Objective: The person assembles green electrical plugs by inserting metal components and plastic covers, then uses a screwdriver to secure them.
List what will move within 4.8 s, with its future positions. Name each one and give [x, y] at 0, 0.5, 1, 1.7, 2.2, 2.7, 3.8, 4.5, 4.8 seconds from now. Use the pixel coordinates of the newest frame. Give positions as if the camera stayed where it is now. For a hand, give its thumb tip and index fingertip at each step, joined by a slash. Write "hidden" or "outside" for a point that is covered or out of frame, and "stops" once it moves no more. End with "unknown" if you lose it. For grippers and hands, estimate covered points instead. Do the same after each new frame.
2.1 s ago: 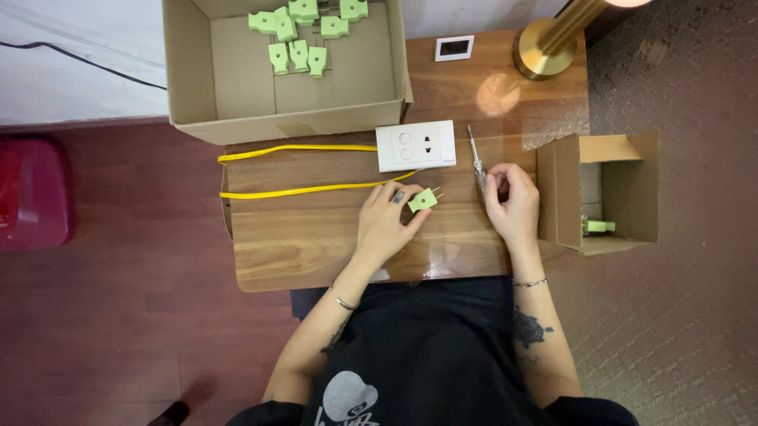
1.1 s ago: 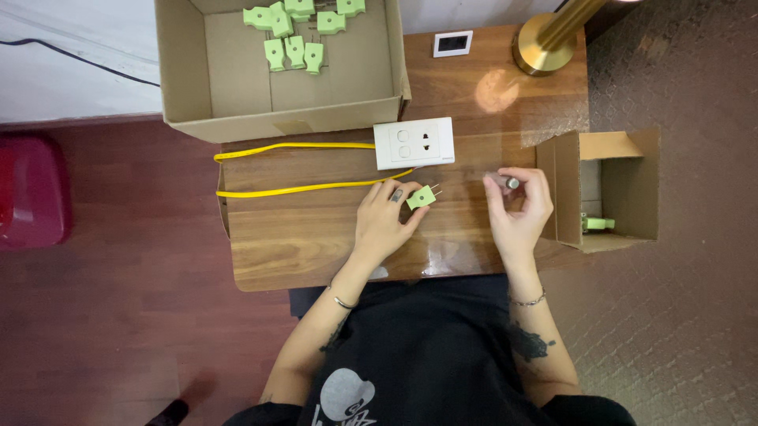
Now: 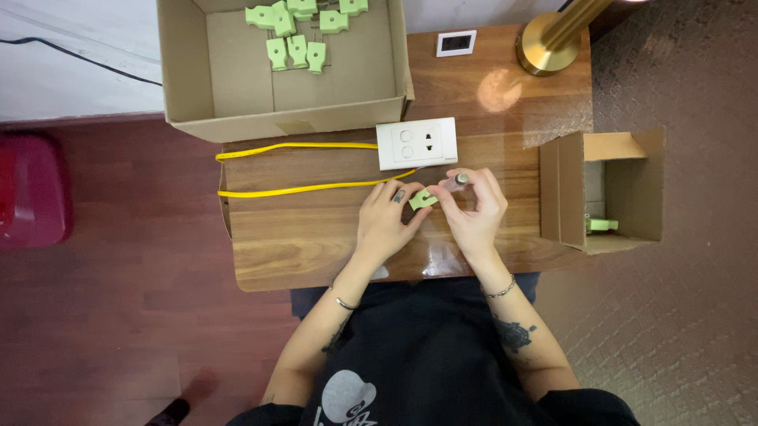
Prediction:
clear-handled screwdriver: [451, 185] [440, 190] [445, 197] [438, 196] [435, 196] [437, 200] [436, 192] [443, 201] [435, 194]
right hand: [427, 183]/[447, 176] [422, 189]/[436, 184] [427, 195]/[432, 194] [421, 206]/[430, 188] [438, 202]/[419, 192] [422, 213]/[426, 197] [442, 194]/[425, 188] [424, 211]/[433, 196] [435, 197]/[417, 193]

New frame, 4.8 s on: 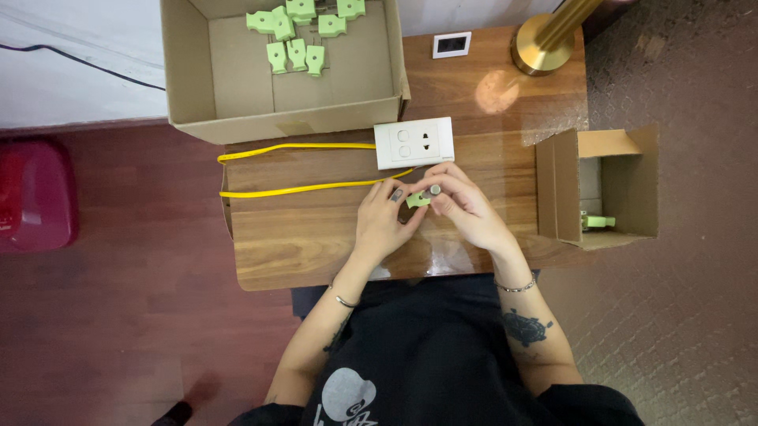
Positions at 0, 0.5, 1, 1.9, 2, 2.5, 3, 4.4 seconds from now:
right hand: [432, 194]/[415, 190] [421, 202]/[435, 188] [440, 191]/[412, 170] [437, 187]/[417, 171] [423, 198]/[420, 177] [424, 196]/[417, 188] [433, 187]/[418, 176] [416, 211]/[425, 194]

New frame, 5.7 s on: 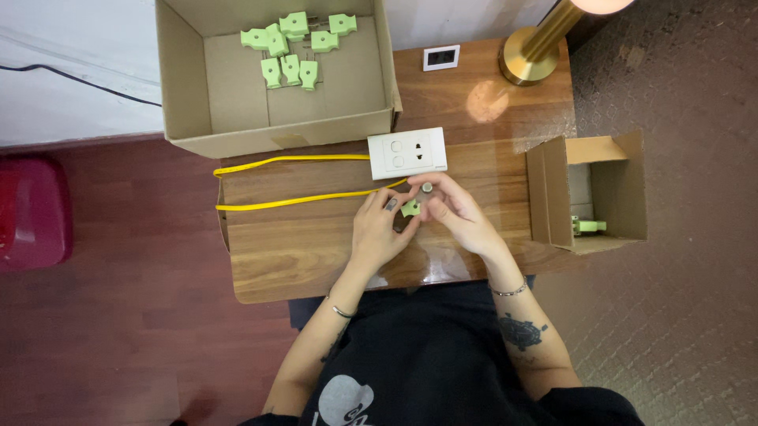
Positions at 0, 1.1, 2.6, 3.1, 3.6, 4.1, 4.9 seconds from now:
clear-handled screwdriver: [424, 192] [434, 208] [427, 193] [431, 197] [473, 194] [489, 168] [478, 160]
right hand: [431, 200]/[412, 180] [414, 218]/[426, 200] [423, 206]/[418, 182] [424, 204]/[425, 191] [471, 195]/[479, 185] [487, 179]/[495, 183] [481, 181]/[479, 177]

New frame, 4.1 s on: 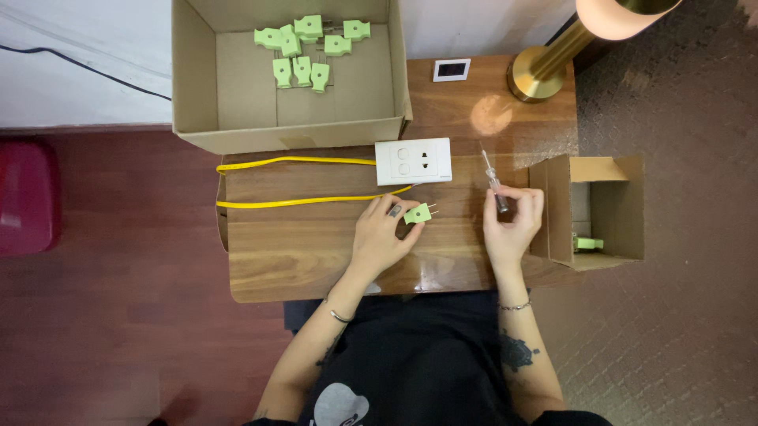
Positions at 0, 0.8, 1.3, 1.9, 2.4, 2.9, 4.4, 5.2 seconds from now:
green plug cover: hidden hidden hidden hidden hidden [416, 222] [425, 201] [425, 203]
right hand: [490, 191]/[498, 195] [484, 193]/[482, 189] [442, 209]/[435, 205] [440, 207]/[434, 201] [441, 208]/[436, 198] [420, 233]/[423, 215] [437, 210]/[432, 194] [436, 208]/[428, 199]

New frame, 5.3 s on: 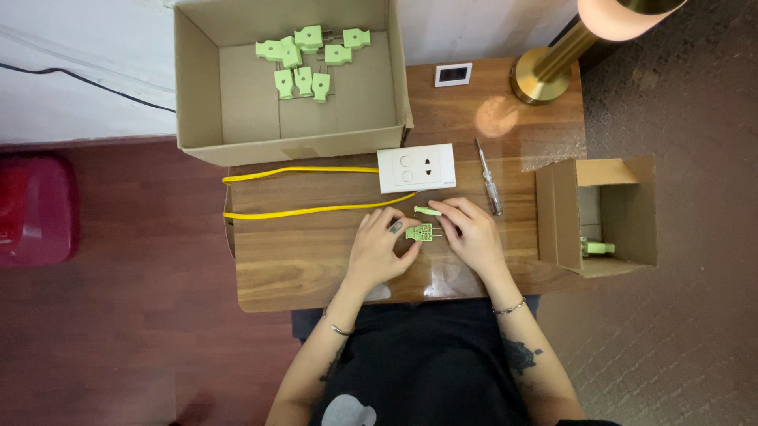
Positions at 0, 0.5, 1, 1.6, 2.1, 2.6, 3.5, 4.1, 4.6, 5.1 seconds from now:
right hand: [440, 215]/[430, 207] [439, 216]/[430, 212] [443, 213]/[436, 207] [448, 213]/[444, 207] [437, 226]/[437, 226] [436, 227]/[437, 227] [440, 226]/[441, 225] [444, 224]/[443, 225] [449, 221]/[448, 220] [443, 230]/[440, 228]

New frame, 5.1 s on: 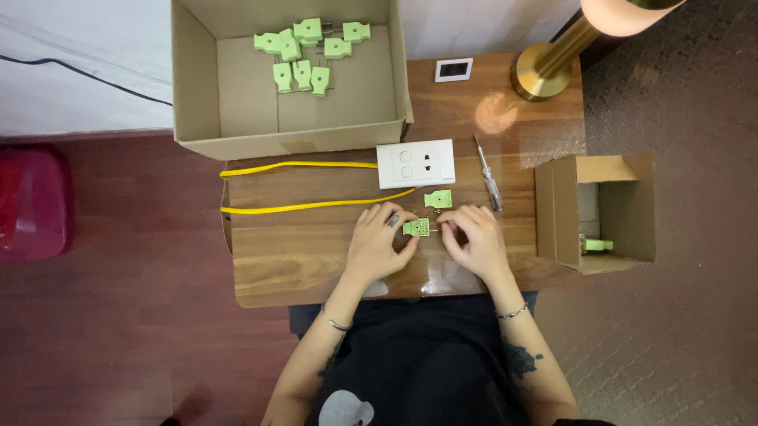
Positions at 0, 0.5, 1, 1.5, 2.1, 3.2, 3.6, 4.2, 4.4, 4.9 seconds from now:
yellow cable: [301, 207] [301, 207] [301, 207] [301, 207] [301, 207] [303, 212] [302, 216] stops
left hand: [417, 240]/[415, 221] [419, 240]/[417, 220] [419, 239]/[417, 220] [419, 239]/[417, 220] [419, 239]/[417, 221] [391, 209]/[396, 203] [391, 217]/[392, 212] [398, 232]/[403, 232] stops
right hand: [442, 225]/[439, 224] [434, 232]/[435, 230] [434, 233]/[436, 231] [441, 225]/[443, 228] [445, 223]/[447, 224] [426, 238]/[426, 223] stops

